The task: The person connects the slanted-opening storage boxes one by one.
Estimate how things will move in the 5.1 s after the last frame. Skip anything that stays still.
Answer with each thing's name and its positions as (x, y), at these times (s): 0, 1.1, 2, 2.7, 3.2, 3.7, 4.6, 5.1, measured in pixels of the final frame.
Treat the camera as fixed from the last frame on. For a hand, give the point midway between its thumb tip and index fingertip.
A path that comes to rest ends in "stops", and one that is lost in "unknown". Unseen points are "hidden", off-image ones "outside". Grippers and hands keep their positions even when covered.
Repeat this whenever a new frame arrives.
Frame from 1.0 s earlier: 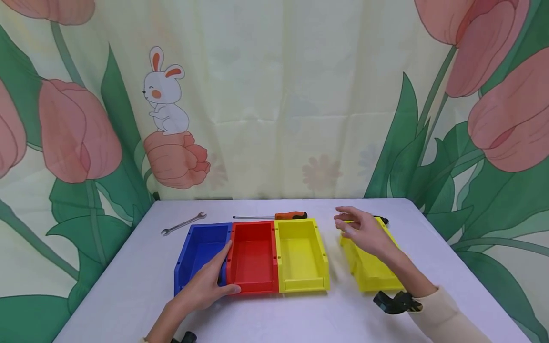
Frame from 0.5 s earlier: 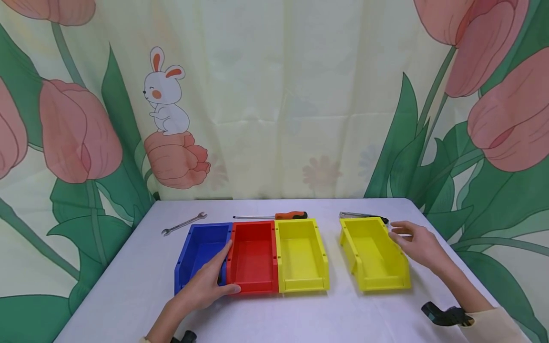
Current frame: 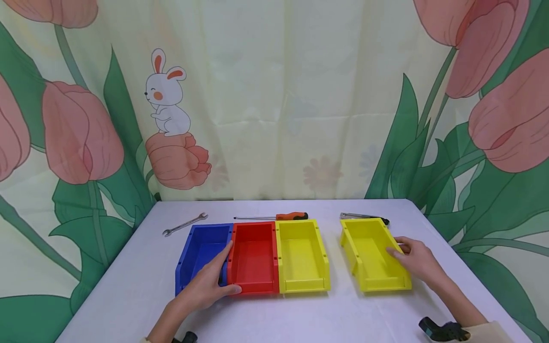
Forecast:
yellow storage box: (376, 254) (371, 248) (354, 240) (353, 241) stops
right hand: (395, 246) (393, 241) (377, 232) (376, 232) (376, 232) (373, 234) (341, 220) (331, 224)

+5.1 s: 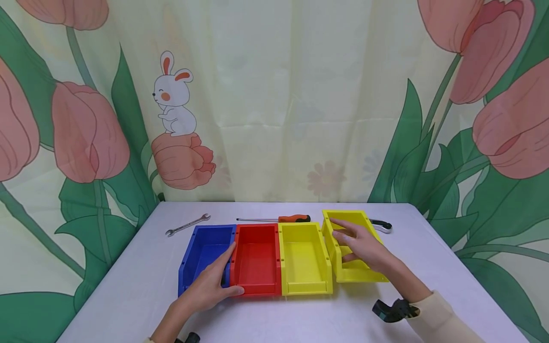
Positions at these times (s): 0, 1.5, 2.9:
right hand: (334, 227) (331, 236) (330, 242)

